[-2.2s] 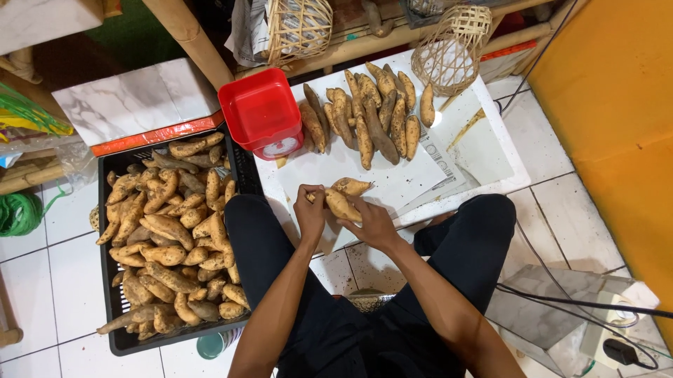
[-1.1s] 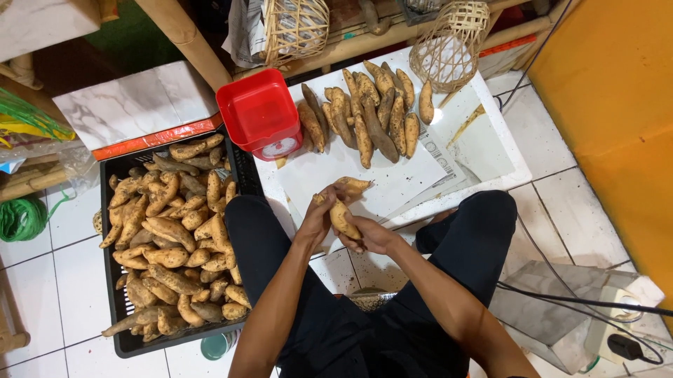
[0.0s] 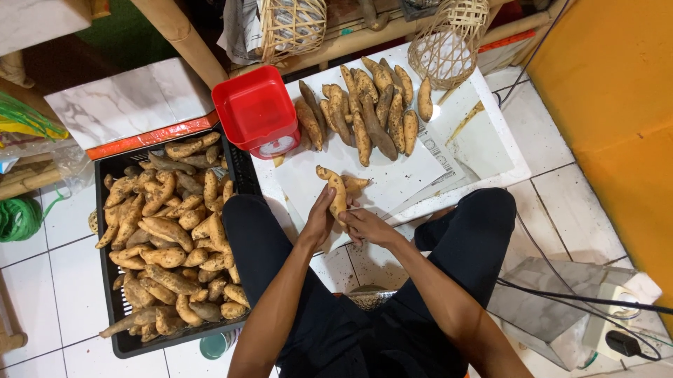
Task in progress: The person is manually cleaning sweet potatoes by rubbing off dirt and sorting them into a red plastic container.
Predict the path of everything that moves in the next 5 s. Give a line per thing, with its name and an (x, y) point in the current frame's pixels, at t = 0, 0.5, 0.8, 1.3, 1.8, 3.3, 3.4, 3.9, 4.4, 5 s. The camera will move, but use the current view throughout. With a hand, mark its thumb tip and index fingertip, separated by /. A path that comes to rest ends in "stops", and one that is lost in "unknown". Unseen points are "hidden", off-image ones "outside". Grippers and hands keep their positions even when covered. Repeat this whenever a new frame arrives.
large curved sweet potato: (336, 192) (340, 200) (357, 219) (353, 221) (319, 193) (324, 207) (327, 205) (334, 188) (278, 181) (257, 93)
left hand: (335, 188)/(342, 177) (331, 182)/(349, 182) (361, 209)/(370, 216) (357, 206)/(369, 217) (309, 182)/(326, 178) (279, 179)/(283, 183) (256, 183)/(269, 193) (355, 201)/(343, 177) (296, 189)/(267, 180) (257, 106)/(252, 85)
right hand: (338, 212)/(347, 234) (357, 198)/(358, 174) (357, 198)/(365, 202) (384, 174)/(379, 183) (328, 224)/(327, 197) (331, 218)/(345, 229) (337, 215)/(349, 228) (343, 209)/(342, 216) (343, 206)/(350, 218) (342, 208)/(348, 216)

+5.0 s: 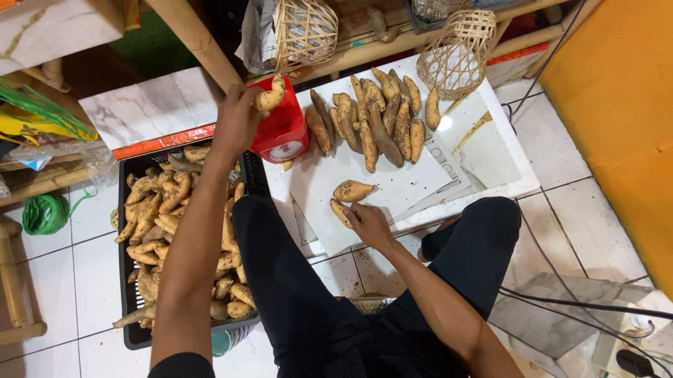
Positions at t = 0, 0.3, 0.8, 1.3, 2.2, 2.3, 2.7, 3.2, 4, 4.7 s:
large curved sweet potato: (268, 99) (275, 116) (282, 122) (285, 129) stops
small bent sweet potato: (342, 213) (342, 213) (341, 213) (342, 213) (348, 208) (351, 200) (346, 201) stops
left hand: (268, 112)/(264, 91) (273, 128)/(271, 110) (284, 129)/(278, 117) (287, 149)/(285, 123) (319, 196)/(316, 186) (325, 193)/(323, 189) (351, 199)/(344, 188) (343, 195)/(345, 185) (346, 192)/(349, 204) (344, 197)/(352, 200)
right hand: (346, 211)/(352, 220) (345, 213)/(349, 219) (345, 213)/(349, 221) (346, 212)/(350, 218) (345, 216)/(349, 202) (349, 210)/(354, 197) (345, 213)/(346, 187) (346, 205)/(346, 198) (345, 203)/(336, 210) (337, 208)/(341, 213)

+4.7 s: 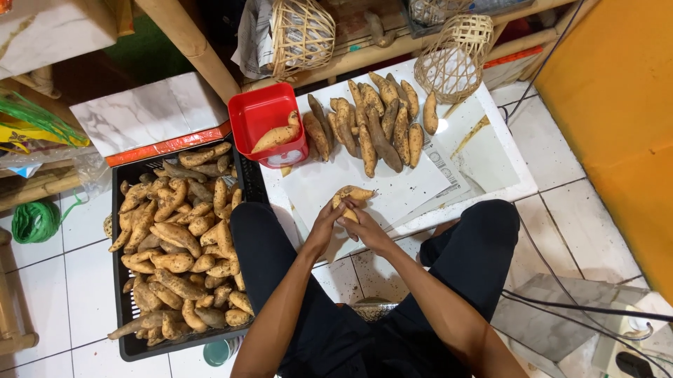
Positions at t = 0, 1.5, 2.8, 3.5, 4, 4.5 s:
small bent sweet potato: (345, 210) (350, 209) (330, 202) (333, 204) (334, 202) (346, 206)
left hand: (344, 204)/(352, 207) (354, 212)/(349, 192) (322, 193)/(335, 191) (335, 196)/(337, 190) (332, 195)/(333, 187) (356, 212)/(350, 201)
right hand: (337, 216)/(341, 220) (362, 199)/(362, 229) (346, 212)/(344, 226) (347, 211)/(347, 211) (352, 210)/(350, 216) (359, 201)/(355, 203)

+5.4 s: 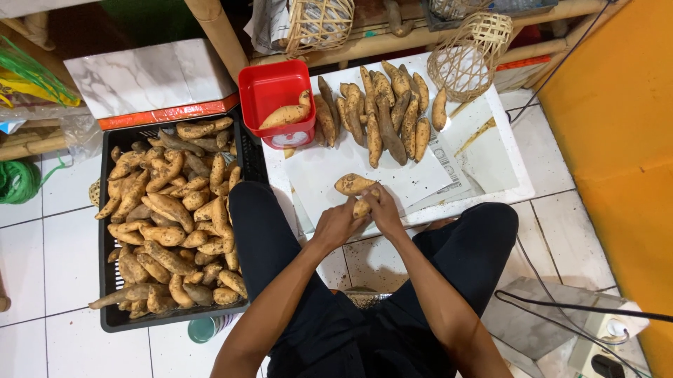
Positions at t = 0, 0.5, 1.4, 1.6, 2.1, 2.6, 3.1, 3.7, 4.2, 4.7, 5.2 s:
left hand: (363, 220)/(357, 207) (368, 225)/(353, 221) (356, 195)/(357, 210) (356, 197)/(354, 215) (350, 192)/(351, 204) (368, 202)/(369, 206) (363, 216)/(354, 203) (359, 203)/(371, 211) (369, 215)/(360, 200) (365, 209)/(368, 216) (370, 214)/(357, 211)
right hand: (364, 190)/(364, 195) (370, 189)/(368, 200) (381, 180)/(373, 191) (375, 181)/(371, 190) (384, 180)/(373, 187) (385, 180)/(369, 197) (346, 201)/(357, 191) (368, 196)/(362, 192) (361, 191)/(364, 192) (362, 198)/(361, 195) (361, 187)/(362, 193)

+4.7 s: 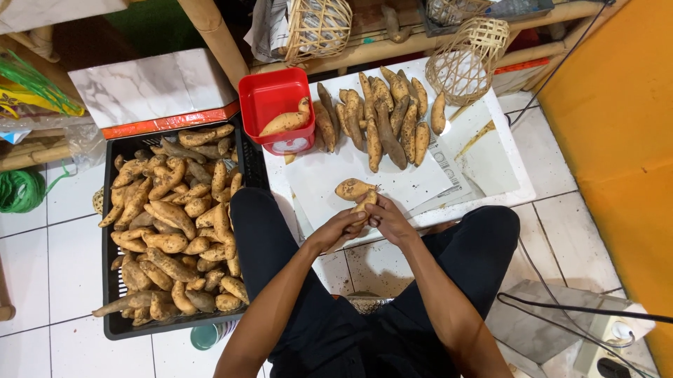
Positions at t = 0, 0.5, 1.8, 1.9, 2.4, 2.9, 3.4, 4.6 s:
left hand: (365, 214)/(368, 221) (370, 219)/(358, 216) (354, 197)/(365, 216) (360, 199)/(368, 207) (364, 219)/(356, 206) (353, 198)/(365, 214) (358, 204)/(370, 214) (360, 197)/(372, 214)
right hand: (362, 203)/(361, 200) (361, 192)/(362, 198) (363, 198)/(361, 198) (361, 194)/(359, 197) (357, 195)/(359, 196) (374, 190)/(365, 188) (382, 185)/(371, 196) (364, 211)/(358, 216)

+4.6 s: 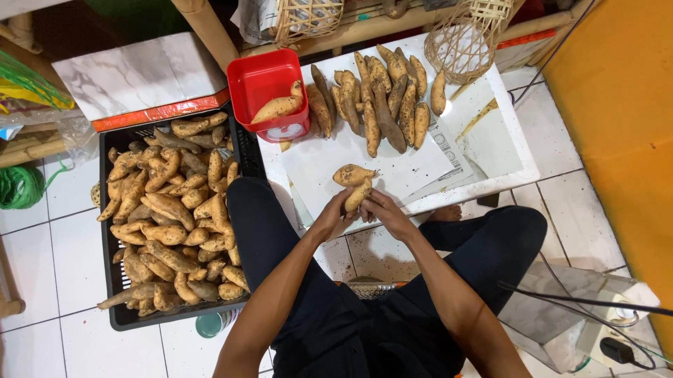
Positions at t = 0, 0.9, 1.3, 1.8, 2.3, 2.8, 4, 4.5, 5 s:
small bent sweet potato: (357, 195) (363, 193) (373, 193) (355, 205) (338, 194) (340, 195) (350, 187) (340, 197) (339, 186)
left hand: (357, 183)/(370, 201) (360, 189)/(362, 195) (374, 208)/(367, 194) (349, 182)/(361, 186) (333, 168)/(347, 171) (334, 170)/(352, 188) (351, 188)/(364, 173) (331, 169)/(343, 197) (353, 179)/(352, 179)
right hand: (363, 198)/(356, 203) (367, 186)/(360, 189) (381, 172)/(368, 185) (353, 183)/(343, 192) (338, 201)/(333, 205) (333, 202)/(341, 206) (347, 204)/(352, 207) (332, 218)/(335, 213) (349, 192)/(343, 185)

